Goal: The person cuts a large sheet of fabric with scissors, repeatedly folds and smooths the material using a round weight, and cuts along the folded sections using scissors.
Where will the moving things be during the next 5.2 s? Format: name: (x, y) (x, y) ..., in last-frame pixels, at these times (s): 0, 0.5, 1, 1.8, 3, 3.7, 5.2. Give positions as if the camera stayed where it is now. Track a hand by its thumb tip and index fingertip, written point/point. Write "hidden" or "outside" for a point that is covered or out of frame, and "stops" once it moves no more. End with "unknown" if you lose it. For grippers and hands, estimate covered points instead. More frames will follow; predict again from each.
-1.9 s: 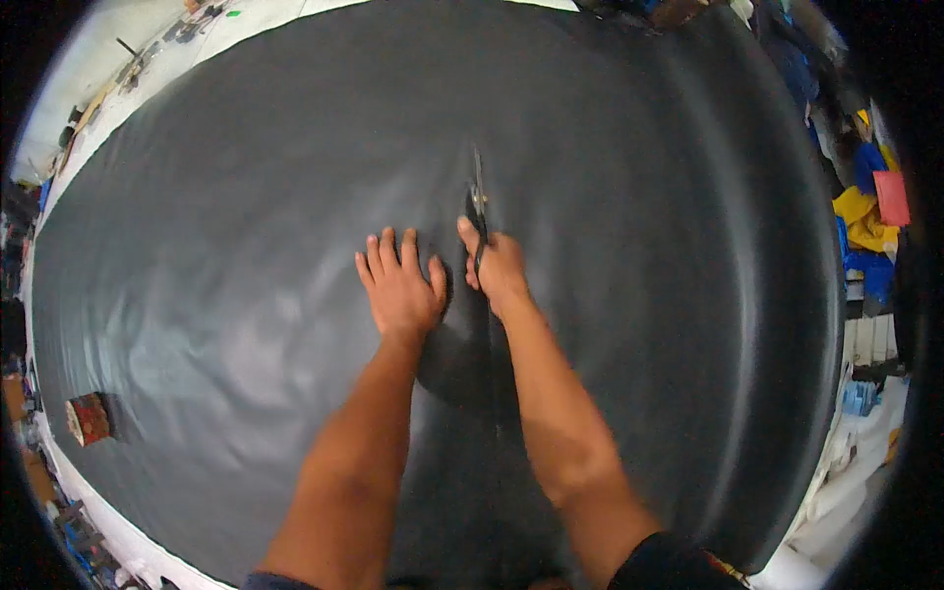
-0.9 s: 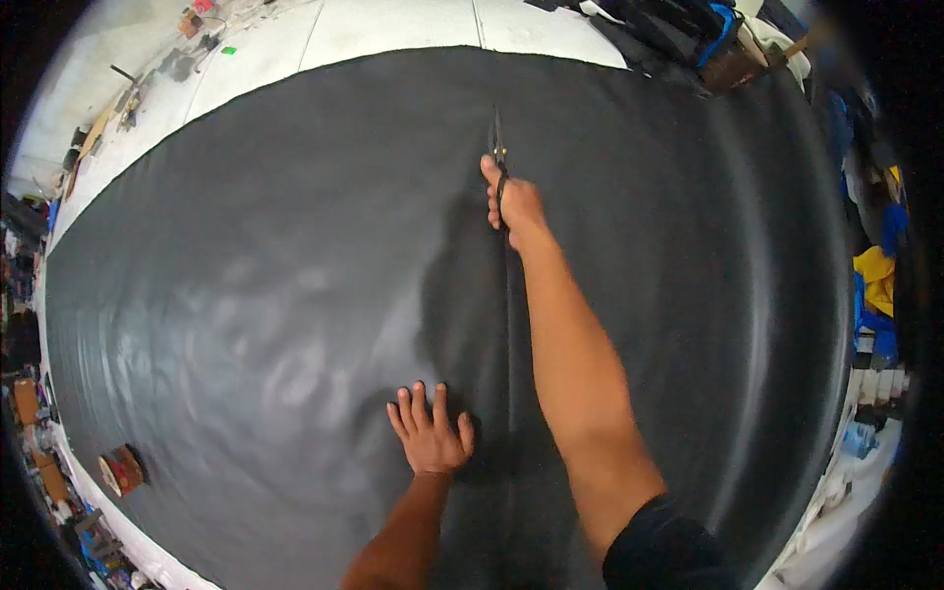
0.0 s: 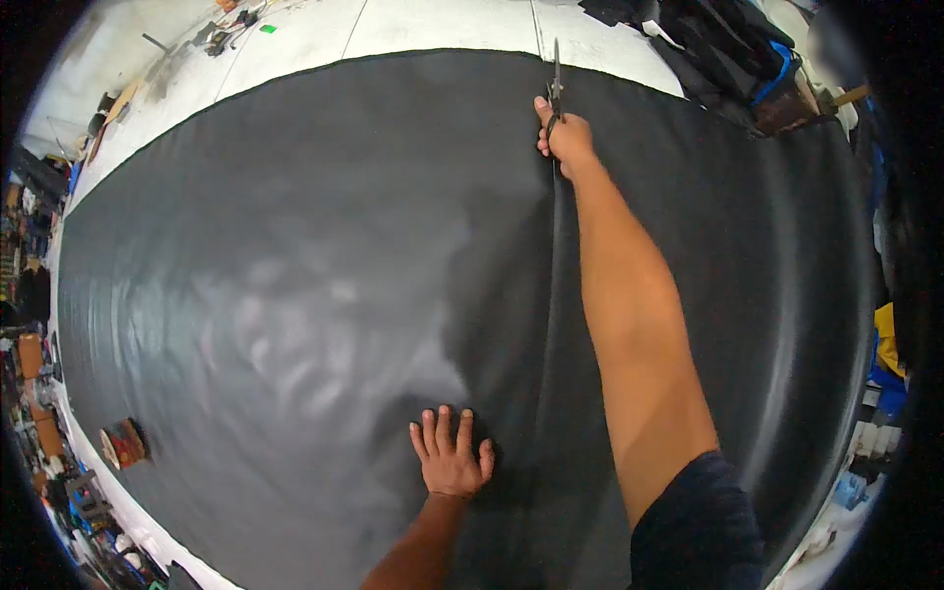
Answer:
black-handled scissors: (555, 97) (605, 540) (591, 520) hidden hidden outside outside
large black fabric sheet on a roll: (715, 332) (715, 332) (715, 332) (715, 332) (715, 332) outside hidden
left hand: (485, 443)/(466, 415) (484, 440)/(465, 412) (474, 498)/(451, 470) outside outside outside unknown
right hand: (533, 100)/(542, 127) (577, 554)/(613, 544) (566, 556)/(598, 554) outside outside outside unknown

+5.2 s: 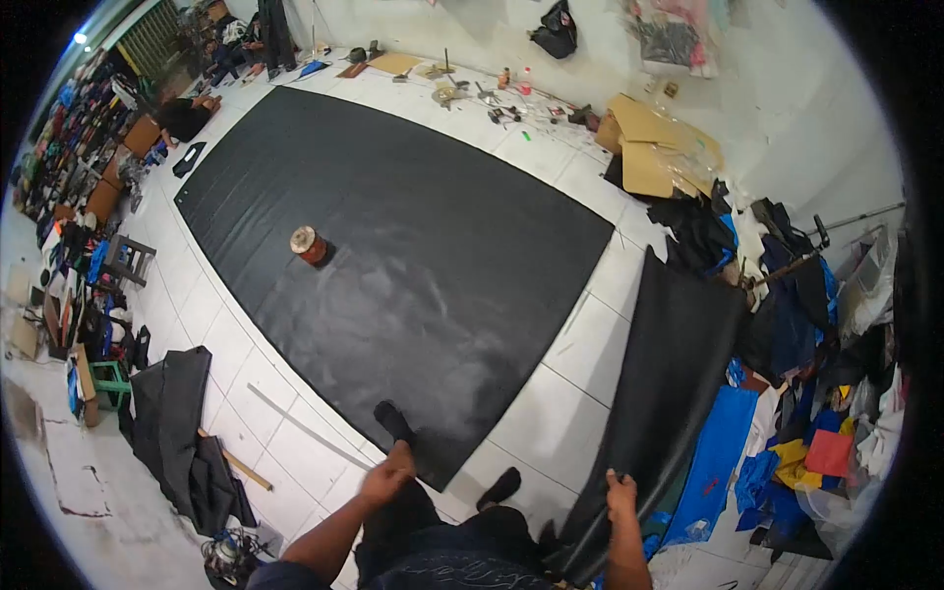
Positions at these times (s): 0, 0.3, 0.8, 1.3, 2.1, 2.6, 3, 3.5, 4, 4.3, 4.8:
large black fabric sheet on a roll: (664, 391) (600, 342) (522, 282) (408, 183) (272, 105) (260, 177) (311, 212) (334, 242) (318, 240) (336, 221) (363, 187)
left hand: (406, 472)/(400, 469) (273, 477)/(275, 486) (208, 318)/(213, 321) (203, 240)/(205, 246) (245, 144)/(249, 145) (259, 130)/(265, 130) (235, 134)/(240, 137) (329, 167)/(335, 171) (359, 231)/(357, 244) (358, 220)/(360, 224) (360, 185)/(362, 187)
right hand: (608, 472)/(616, 470) (585, 454)/(600, 461) (495, 483)/(507, 493) (370, 387)/(380, 397) (233, 224)/(235, 228) (197, 199)/(197, 200) (215, 228)/(216, 229) (276, 281)/(279, 285) (271, 284)/(273, 287) (266, 280)/(269, 286) (279, 294)/(278, 301)

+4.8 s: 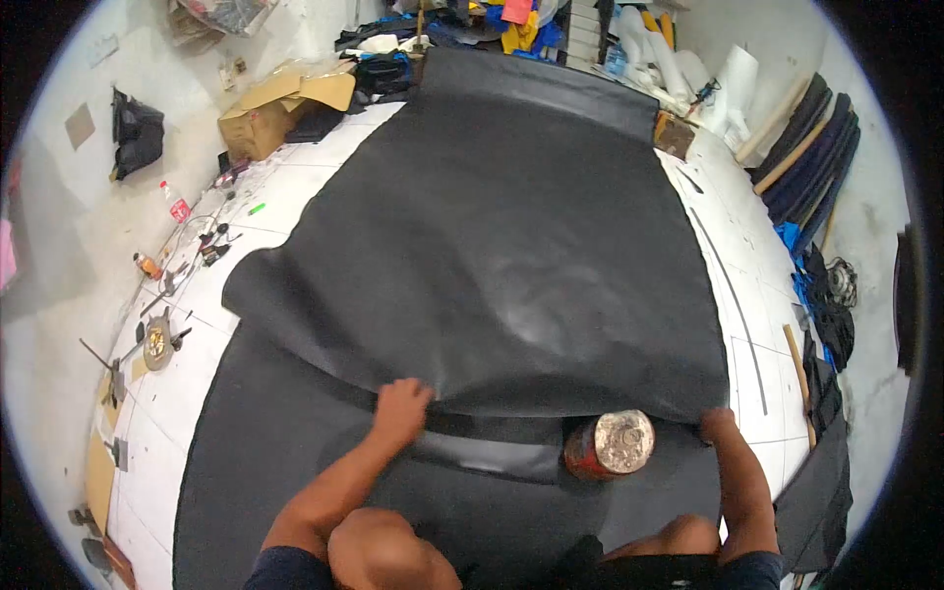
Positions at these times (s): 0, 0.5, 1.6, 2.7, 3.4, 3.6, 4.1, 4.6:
round red can weight: (611, 444) (608, 442) (553, 540) stops
large black fabric sheet on a roll: (501, 251) (556, 274) (602, 340) (654, 354) (669, 353) (664, 352) (665, 354) (654, 359)
left hand: (421, 402)/(424, 394) (391, 373)/(390, 381) (405, 399)/(401, 410) (384, 422)/(378, 421) (407, 451)/(401, 442) (398, 448)/(399, 444) (396, 444)/(400, 451) (382, 437)/(382, 443)
right hand: (702, 423)/(708, 417) (619, 429)/(635, 414) (568, 544)/(576, 521) (715, 453)/(715, 464) (717, 465)/(718, 484) (712, 468)/(714, 487) stops

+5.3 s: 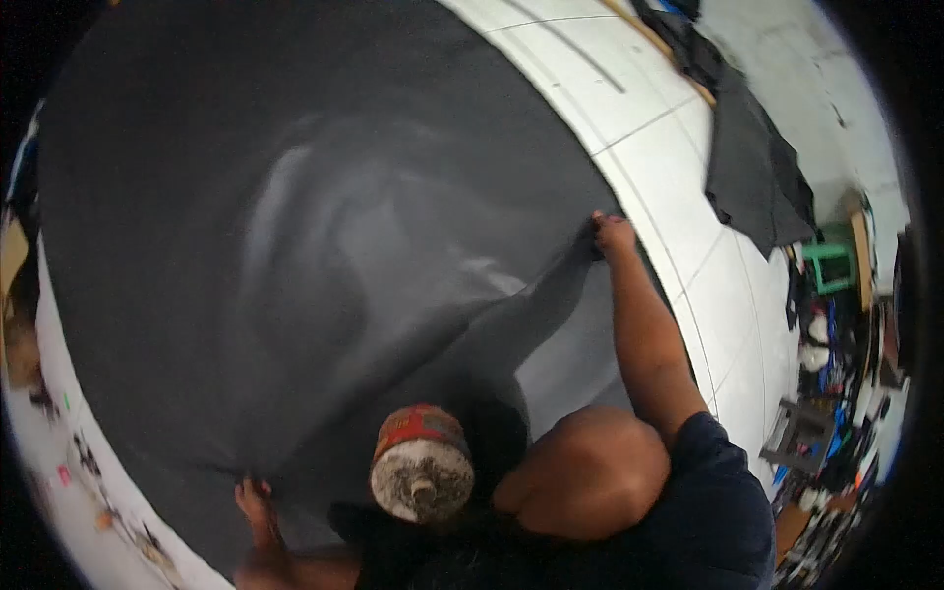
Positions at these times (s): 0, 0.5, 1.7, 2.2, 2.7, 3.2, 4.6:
round red can weight: (422, 465) (422, 465) (422, 465) (422, 465) (414, 474) (316, 361) (311, 340)
large black fabric sheet on a roll: (310, 206) (282, 275) (226, 295) (197, 227) (210, 136) stops
left hand: (245, 475)/(247, 480) (248, 474)/(252, 482) (254, 451)/(221, 437) (284, 452)/(236, 413) stops
right hand: (591, 213)/(604, 222) (458, 329)/(453, 295) (456, 342)/(450, 295) (457, 335)/(455, 291) (424, 504)/(406, 493) (307, 395)/(315, 364) unknown

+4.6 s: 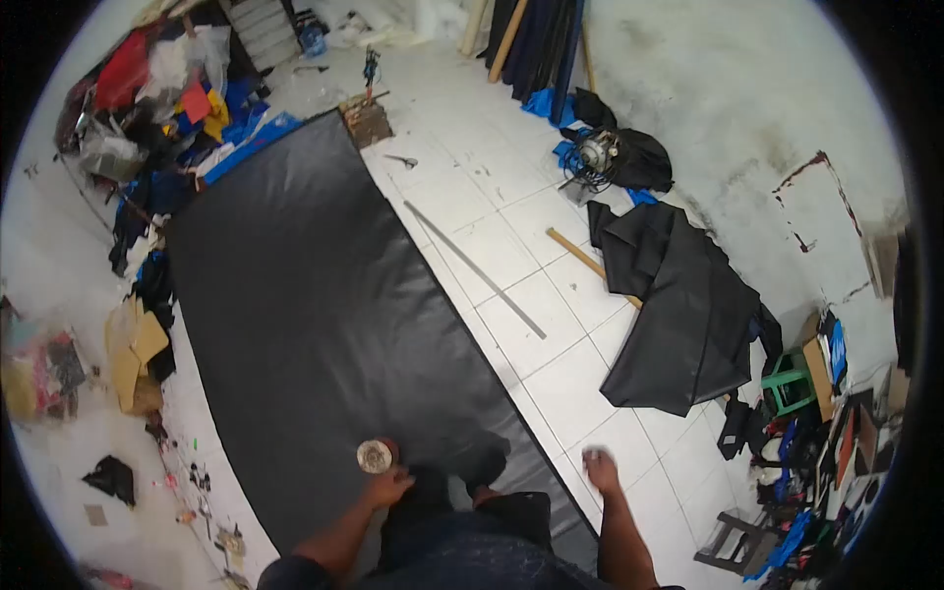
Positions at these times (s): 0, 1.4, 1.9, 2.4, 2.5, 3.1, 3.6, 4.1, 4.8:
large black fabric sheet on a roll: (317, 310) (317, 310) (317, 310) (317, 310) (317, 310) (350, 199) (336, 207) (340, 210) (355, 219)
left hand: (413, 480)/(402, 473) (443, 207)/(446, 222) (390, 148)/(391, 156) (423, 237)/(427, 242) (419, 252)/(426, 256) (414, 264)/(427, 267) (416, 267)/(426, 275) (415, 263)/(418, 267) (411, 256)/(411, 255)
right hand: (586, 453)/(590, 456) (495, 55)/(499, 59) (415, 102)/(420, 104) (359, 145)/(365, 143) (350, 145)/(358, 146) (342, 147)/(347, 151) (343, 149)/(346, 154) (361, 168)/(364, 167) (369, 182)/(365, 179)

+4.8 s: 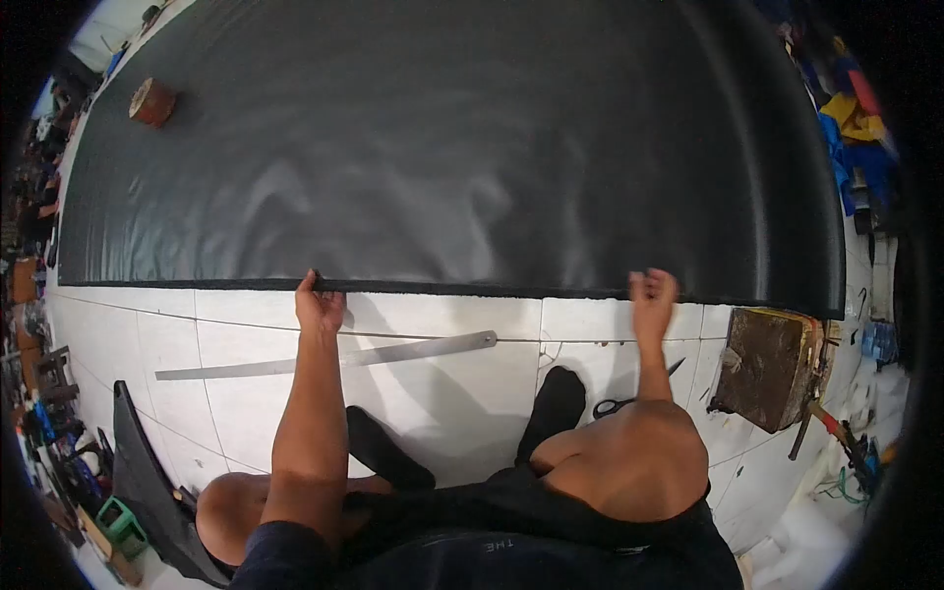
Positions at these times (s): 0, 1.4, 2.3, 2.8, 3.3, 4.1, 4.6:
black-handled scissors: (628, 400) (628, 400) (628, 400) (628, 400) (581, 363) (547, 356) (544, 340)
large black fabric sheet on a roll: (457, 140) (521, 33) (521, 33) (521, 33) (521, 33) (557, 128) (554, 119)
left hand: (311, 264)/(318, 267) (484, 242)/(450, 201) (532, 304)/(544, 270) (531, 298)/(537, 284) stops
right hand: (631, 278)/(648, 274) (546, 88)/(564, 60) (621, 342)/(631, 343) (609, 432)/(616, 435) (607, 442)/(613, 447) (568, 415)/(570, 423) (525, 367)/(529, 382)

